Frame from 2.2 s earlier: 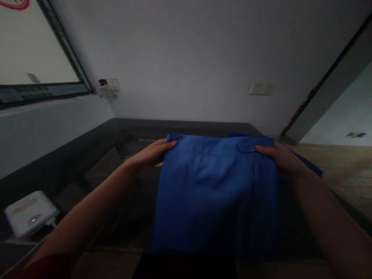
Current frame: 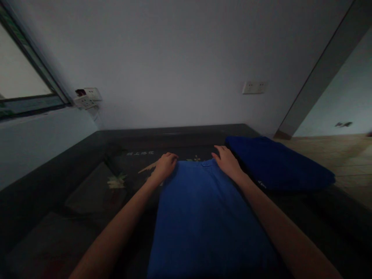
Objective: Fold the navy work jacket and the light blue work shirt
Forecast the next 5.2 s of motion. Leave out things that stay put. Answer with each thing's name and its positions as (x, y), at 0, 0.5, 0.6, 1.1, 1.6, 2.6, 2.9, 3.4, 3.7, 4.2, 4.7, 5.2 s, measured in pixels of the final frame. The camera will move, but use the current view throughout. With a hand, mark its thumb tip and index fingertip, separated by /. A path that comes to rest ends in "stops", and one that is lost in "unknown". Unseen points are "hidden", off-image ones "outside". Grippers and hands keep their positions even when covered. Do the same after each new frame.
left hand: (175, 161)/(177, 159) (183, 171)/(182, 162) (182, 171)/(182, 162) (178, 190)/(185, 184) (181, 214)/(191, 201) (186, 251)/(199, 233) (159, 222)/(169, 211) outside outside/(151, 270) outside/(154, 271) (154, 270)/outside (146, 265)/(146, 257)
right hand: (212, 155)/(213, 148) (205, 173)/(208, 163) (205, 173)/(208, 163) (213, 195)/(208, 181) (214, 215)/(207, 198) (233, 251)/(219, 224) (244, 241)/(230, 219) (278, 270)/(274, 258) (272, 269)/(274, 260) (272, 265)/(273, 256) (270, 263)/(275, 263) (290, 253)/(279, 241)

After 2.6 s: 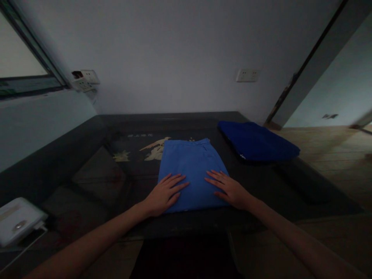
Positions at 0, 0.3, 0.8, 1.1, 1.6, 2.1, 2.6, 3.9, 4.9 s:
left hand: (180, 194)/(190, 184) (160, 173)/(167, 168) (153, 209)/(153, 209) (155, 211)/(156, 204) (158, 208)/(157, 206) (158, 204)/(154, 211) (152, 198)/(152, 194) (163, 160)/(165, 157) (175, 139)/(174, 141)
right hand: (213, 193)/(205, 179) (220, 185)/(214, 175) (241, 201)/(241, 198) (237, 200)/(241, 199) (238, 198)/(241, 196) (237, 197)/(241, 201) (250, 189)/(245, 186) (231, 179)/(230, 176) (224, 181)/(225, 181)

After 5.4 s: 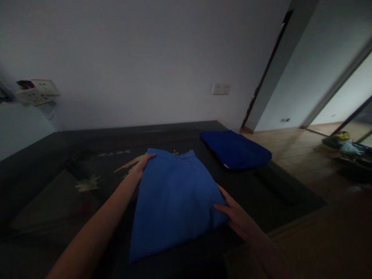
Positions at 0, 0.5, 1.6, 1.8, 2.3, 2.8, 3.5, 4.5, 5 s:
light blue work shirt: (176, 200) (192, 179) (236, 150) (236, 152) (237, 148) stops
left hand: (159, 155)/(160, 160) (172, 140)/(174, 143) unknown
right hand: (214, 202)/(213, 182) (233, 177)/(226, 159) (265, 147)/(259, 140) (264, 150)/(259, 145) (256, 135)/(253, 131) (246, 147)/(242, 143) (181, 178)/(179, 177) (170, 180)/(175, 192) (170, 179)/(174, 192)

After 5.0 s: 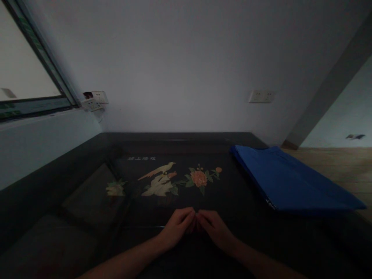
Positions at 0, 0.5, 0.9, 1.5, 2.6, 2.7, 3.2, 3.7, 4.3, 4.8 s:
left hand: (197, 211)/(193, 228) (200, 217)/(196, 234) (201, 218)/(196, 235) stops

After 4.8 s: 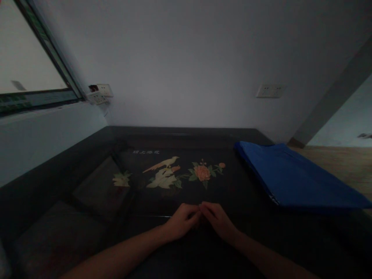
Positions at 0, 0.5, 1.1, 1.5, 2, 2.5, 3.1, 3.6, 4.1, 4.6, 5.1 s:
light blue work shirt: (293, 175) (293, 175) (293, 175) (293, 175) (293, 175) (299, 174) (328, 174) (233, 224) (232, 232) (210, 182) (213, 204)
left hand: (204, 212)/(198, 226) (204, 212)/(199, 226) (204, 212)/(199, 226) (204, 212)/(198, 226) (204, 213)/(196, 227) (204, 211)/(197, 228) (204, 209)/(198, 227) (185, 181)/(196, 187) (196, 195)/(200, 199) (185, 185)/(189, 186) (223, 273)/(237, 278)
right hand: (199, 205)/(204, 218) (199, 205)/(205, 219) (198, 205)/(205, 218) (200, 201)/(205, 215) (264, 169)/(271, 171) (265, 173)/(269, 178) (267, 154)/(263, 161) outside outside/(217, 265) unknown

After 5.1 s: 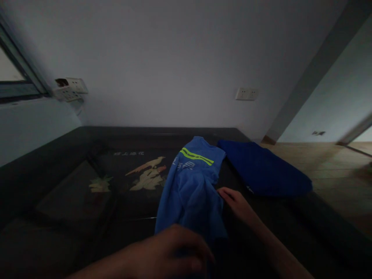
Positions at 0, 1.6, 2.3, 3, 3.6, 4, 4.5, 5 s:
light blue work shirt: (192, 194) (191, 217) (189, 201) (180, 201) (172, 220) (162, 227) (167, 221) (169, 204)
left hand: (204, 259)/(217, 261) (105, 223)/(107, 214) (189, 255)/(201, 226) (134, 192)/(150, 183) (134, 174)/(142, 165) (112, 189)/(123, 171) (207, 221)/(212, 216) (207, 218)/(216, 207)
right hand: (217, 191)/(212, 198) (272, 230)/(264, 217) (209, 176)/(206, 169) (217, 201)/(213, 202) (195, 247)/(191, 245) (212, 201)/(201, 184) (211, 172)/(205, 172) (211, 148)/(206, 146)

